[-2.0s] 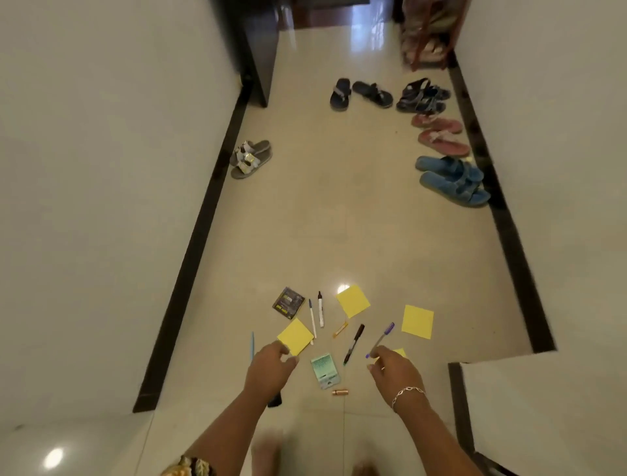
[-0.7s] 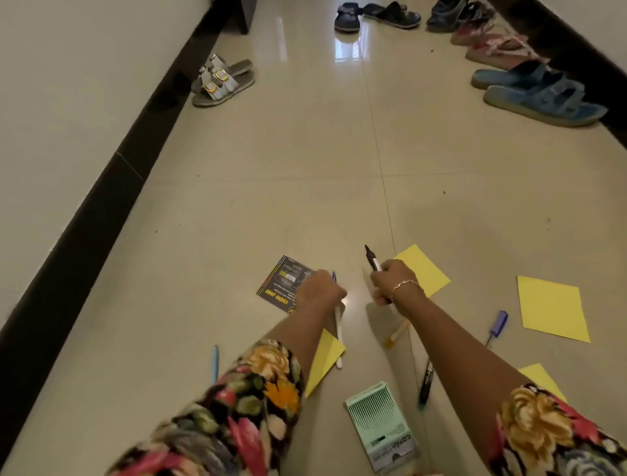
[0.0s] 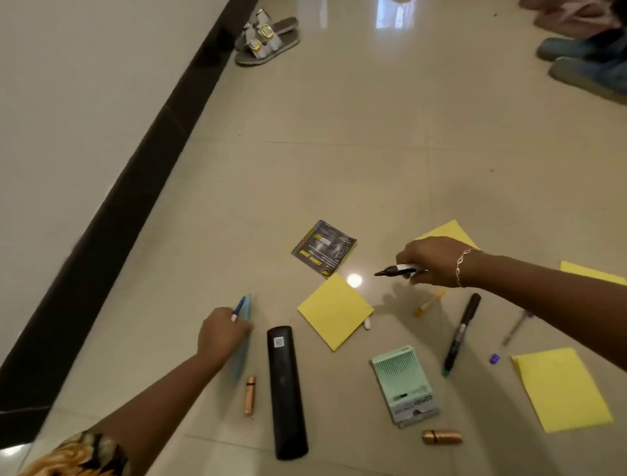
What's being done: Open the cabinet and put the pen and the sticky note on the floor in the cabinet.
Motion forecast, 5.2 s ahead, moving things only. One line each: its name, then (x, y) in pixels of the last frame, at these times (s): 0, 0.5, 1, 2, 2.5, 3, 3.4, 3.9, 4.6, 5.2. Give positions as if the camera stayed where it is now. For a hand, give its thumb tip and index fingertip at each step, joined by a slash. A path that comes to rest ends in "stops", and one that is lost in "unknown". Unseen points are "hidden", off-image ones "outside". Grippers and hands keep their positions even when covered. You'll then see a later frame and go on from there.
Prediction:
white pen with blue cap: (236, 312) (295, 297) (209, 344) (327, 279) (446, 294) (464, 304) outside hidden hidden hidden
white marker with black tip: (407, 270) (417, 287) (401, 329) (510, 369) (550, 312) (583, 330) hidden hidden hidden hidden
light blue pen: (245, 324) (307, 300) (260, 404) (384, 322) hidden hidden hidden hidden hidden hidden
black pen with green end: (461, 334) (461, 334) (461, 334) (461, 334) (461, 334) (469, 329) outside hidden hidden hidden
clear pen with purple cap: (513, 332) (513, 332) (513, 332) (513, 332) (519, 329) (545, 333) outside hidden hidden hidden
small orange tube: (429, 302) (415, 299) hidden hidden hidden hidden hidden hidden hidden hidden
copper-colored battery: (250, 396) (250, 396) (251, 401) hidden hidden hidden outside hidden hidden hidden
copper-colored battery: (442, 437) (442, 437) (442, 437) (487, 368) (581, 396) outside hidden hidden hidden hidden
left hand: (251, 322)/(240, 327) (311, 312)/(308, 310) (250, 380)/(260, 378) (375, 315)/(375, 305) (456, 304)/(447, 311) (468, 318)/(463, 322) outside unknown
right hand: (409, 279)/(407, 274) (414, 293)/(409, 281) (391, 325)/(384, 317) (475, 374)/(475, 369) (517, 320)/(527, 322) (542, 325)/(545, 330) outside unknown

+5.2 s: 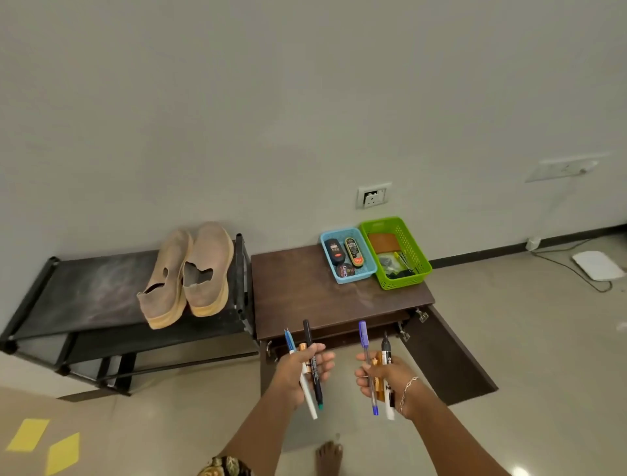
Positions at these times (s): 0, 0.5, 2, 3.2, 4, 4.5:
white pen with blue cap: (301, 375) (300, 362) hidden (284, 344) stops
white marker with black tip: (388, 376) (382, 349) (321, 333) hidden (313, 322) (303, 325)
black pen with green end: (313, 364) (312, 350) (296, 335) stops
clear pen with purple cap: (369, 368) (366, 346) (301, 337) stops
copper-colored battery: (378, 380) (373, 352) (311, 328) (314, 316) hidden hidden
left hand: (318, 350)/(327, 352) (312, 337)/(319, 336) (289, 326)/(287, 331) (283, 327)/(288, 327) (281, 329)/(284, 331) (281, 323)/(283, 326)
right hand: (363, 370)/(357, 362) (364, 350)/(357, 346) (307, 320)/(311, 330) (315, 312)/(311, 312) (315, 315)/(313, 315) (317, 313)/(317, 309)

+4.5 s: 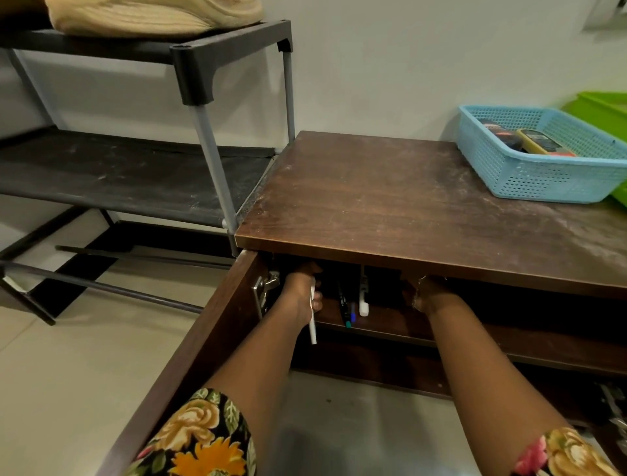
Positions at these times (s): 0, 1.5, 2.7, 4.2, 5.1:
white pen with blue cap: (312, 316) (354, 287) stops
white marker with black tip: (363, 292) (363, 292) (363, 292) (341, 288) (341, 293)
left hand: (317, 270)/(319, 274) (320, 264)/(321, 263) (380, 265)/(366, 277) (351, 303)/(328, 304) (355, 295)/(336, 307)
right hand: (406, 277)/(405, 276) (389, 304)/(404, 294) (385, 291)/(380, 285) (367, 290)/(368, 273) (360, 284)/(364, 268)

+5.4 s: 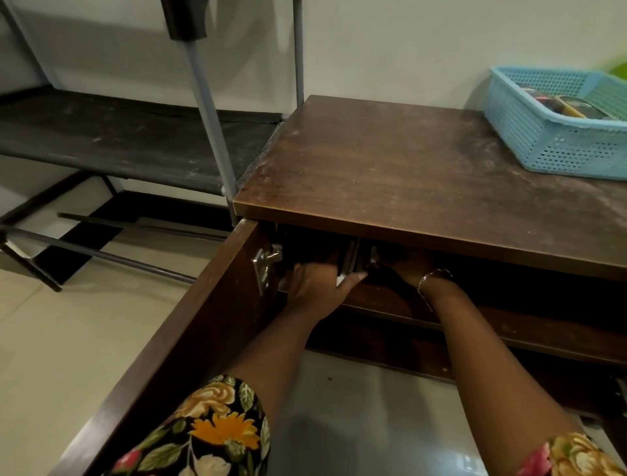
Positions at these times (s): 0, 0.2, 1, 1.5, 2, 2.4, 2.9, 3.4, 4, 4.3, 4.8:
left hand: (361, 268)/(333, 284) (346, 258)/(319, 254) unknown
right hand: (372, 253)/(378, 239) (397, 257)/(403, 241) unknown

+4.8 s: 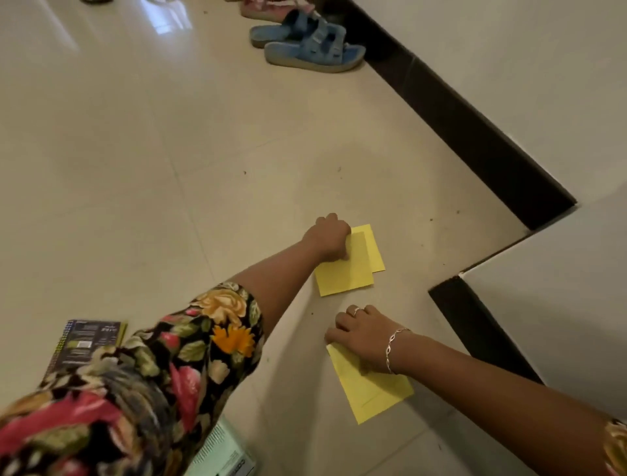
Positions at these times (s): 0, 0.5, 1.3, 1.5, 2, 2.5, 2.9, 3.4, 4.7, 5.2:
yellow sticky note: (344, 265) (336, 261) (207, 304) (133, 310) (71, 372) (81, 365) (118, 348) hidden hidden hidden
yellow sticky note: (370, 381) (366, 371) (279, 345) (211, 452) outside (147, 438) (182, 382) hidden hidden hidden
yellow sticky note: (370, 247) (352, 277) (225, 293) hidden hidden hidden hidden hidden hidden hidden
yellow sticky note: (372, 395) (360, 378) (251, 351) (236, 395) outside hidden hidden hidden hidden hidden
small black notepad: (88, 345) (88, 345) (88, 345) (88, 345) (104, 331) (130, 331) (148, 314) hidden hidden hidden
mint green Camlin box: (221, 453) (221, 453) (221, 453) (221, 453) (193, 450) (145, 428) (109, 443) hidden hidden hidden
left hand: (347, 255)/(344, 232) (327, 251)/(329, 224) (210, 305)/(212, 289) (140, 309)/(139, 292) (78, 367)/(44, 362) (86, 360)/(76, 348) (99, 346)/(113, 326) unknown
right hand: (358, 345)/(327, 325) (361, 349)/(348, 329) (288, 324)/(267, 318) (202, 418)/(189, 418) (214, 449)/(197, 441) (163, 407)/(141, 409) (201, 360)/(177, 352) unknown

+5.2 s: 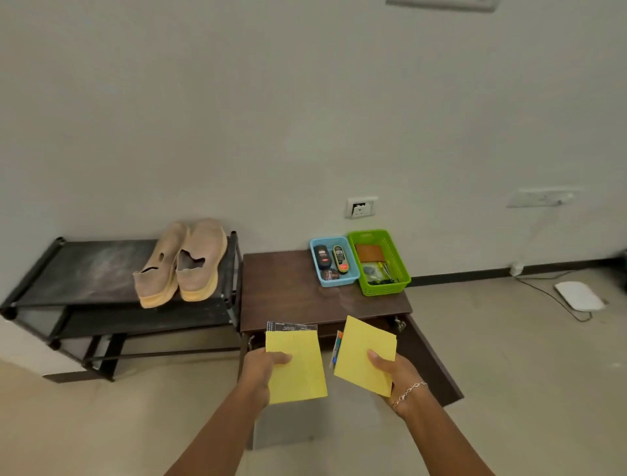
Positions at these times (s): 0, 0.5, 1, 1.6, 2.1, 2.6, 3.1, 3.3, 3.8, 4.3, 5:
yellow sticky note: (296, 366) (324, 348) (321, 335) (320, 330) (312, 327) (312, 331) (312, 331) (312, 331) (312, 331) (312, 330) (312, 324)
yellow sticky note: (365, 356) (380, 349) (351, 339) (350, 335) (348, 337) (347, 335) (328, 342) (332, 322) (332, 318) (334, 321) (345, 329)
small black notepad: (292, 327) (330, 324) hidden hidden hidden hidden hidden hidden hidden hidden hidden
mint green Camlin box: (337, 349) (360, 339) (338, 334) (337, 330) (334, 332) (335, 331) (338, 337) (343, 327) (343, 320) (338, 321) (344, 320)
left hand: (292, 362)/(287, 354) (314, 348)/(317, 343) (313, 340)/(320, 334) (314, 338)/(318, 331) (307, 318)/(299, 312) (325, 325)/(329, 333) (333, 333)/(332, 326) (340, 326)/(339, 320) (338, 321)/(332, 319) (295, 324)/(291, 318) (303, 317)/(296, 310)
right hand: (366, 355)/(366, 351) (381, 344)/(380, 341) (351, 340)/(351, 338) (349, 334)/(350, 333) (346, 336)/(347, 333) (347, 335)/(351, 328) (349, 339)/(343, 328) (344, 326)/(346, 320) (345, 323)/(349, 313) (336, 317)/(340, 312) (315, 316)/(320, 310)

